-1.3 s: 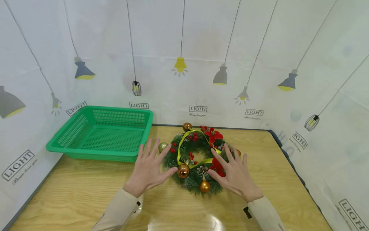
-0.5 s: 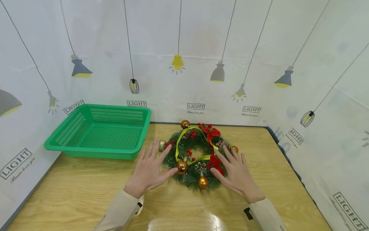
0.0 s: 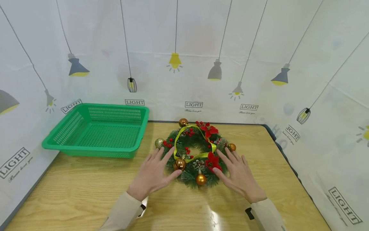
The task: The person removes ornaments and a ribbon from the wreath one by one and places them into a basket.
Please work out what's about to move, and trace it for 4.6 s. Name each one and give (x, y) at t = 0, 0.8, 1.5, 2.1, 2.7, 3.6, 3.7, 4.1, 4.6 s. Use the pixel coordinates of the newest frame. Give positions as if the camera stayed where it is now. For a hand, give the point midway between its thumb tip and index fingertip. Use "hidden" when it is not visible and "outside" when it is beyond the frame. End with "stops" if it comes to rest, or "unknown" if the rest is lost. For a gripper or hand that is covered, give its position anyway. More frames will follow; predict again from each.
small matte orange ball ornament: (201, 180) (201, 180) (201, 180) (201, 178) (201, 177) (198, 172) (199, 172) (196, 168) (189, 161)
left hand: (179, 156) (189, 162) (200, 170) (202, 174) (203, 174) (200, 169) (201, 169) (199, 165) (193, 160)
right hand: (214, 157) (216, 160) (219, 163) stops

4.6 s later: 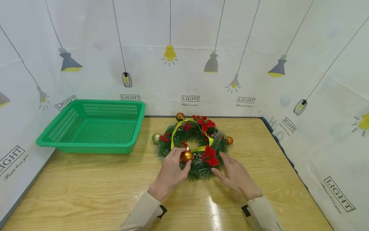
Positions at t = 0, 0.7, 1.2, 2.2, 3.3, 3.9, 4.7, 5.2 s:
small matte orange ball ornament: (186, 156) (169, 145) (164, 145) (134, 123) (99, 116) (104, 134) stops
left hand: (190, 154) (173, 144) (167, 143) (138, 123) (105, 115) (102, 118) (120, 119) (134, 124)

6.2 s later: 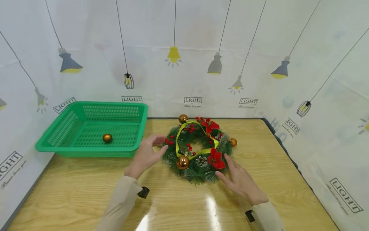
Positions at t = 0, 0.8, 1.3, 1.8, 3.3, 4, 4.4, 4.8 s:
shiny copper ball ornament: (182, 162) (182, 162) (183, 161) (184, 161) (186, 148) (183, 141) (180, 140) (174, 137)
left hand: (168, 141) (178, 153) (184, 159) (186, 160) (189, 144) (186, 139) (183, 137) (177, 135)

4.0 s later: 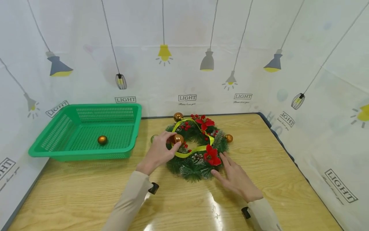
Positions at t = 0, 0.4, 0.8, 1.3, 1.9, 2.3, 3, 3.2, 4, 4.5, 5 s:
shiny copper ball ornament: (178, 140) (175, 139) (168, 136) (158, 134) (141, 129) (128, 130) (112, 128) (106, 127) (93, 122) (124, 143) (124, 143)
left hand: (180, 137) (177, 136) (171, 134) (161, 132) (143, 127) (132, 128) (117, 127) (111, 125) (98, 120) (99, 120) (113, 123)

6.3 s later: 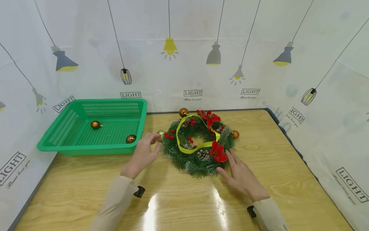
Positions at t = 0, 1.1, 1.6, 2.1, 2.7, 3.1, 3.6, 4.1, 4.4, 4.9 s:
left hand: (163, 139) (171, 150) (171, 154) (172, 157) (173, 160) (173, 163) (174, 165) (174, 166) stops

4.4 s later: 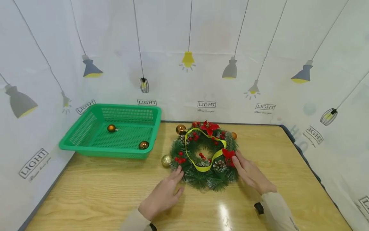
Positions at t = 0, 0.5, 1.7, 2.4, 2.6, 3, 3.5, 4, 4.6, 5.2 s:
left hand: (184, 176) (184, 178) (177, 154) (180, 159) (180, 160) (180, 163) (179, 166) (179, 168) (179, 171) (180, 172)

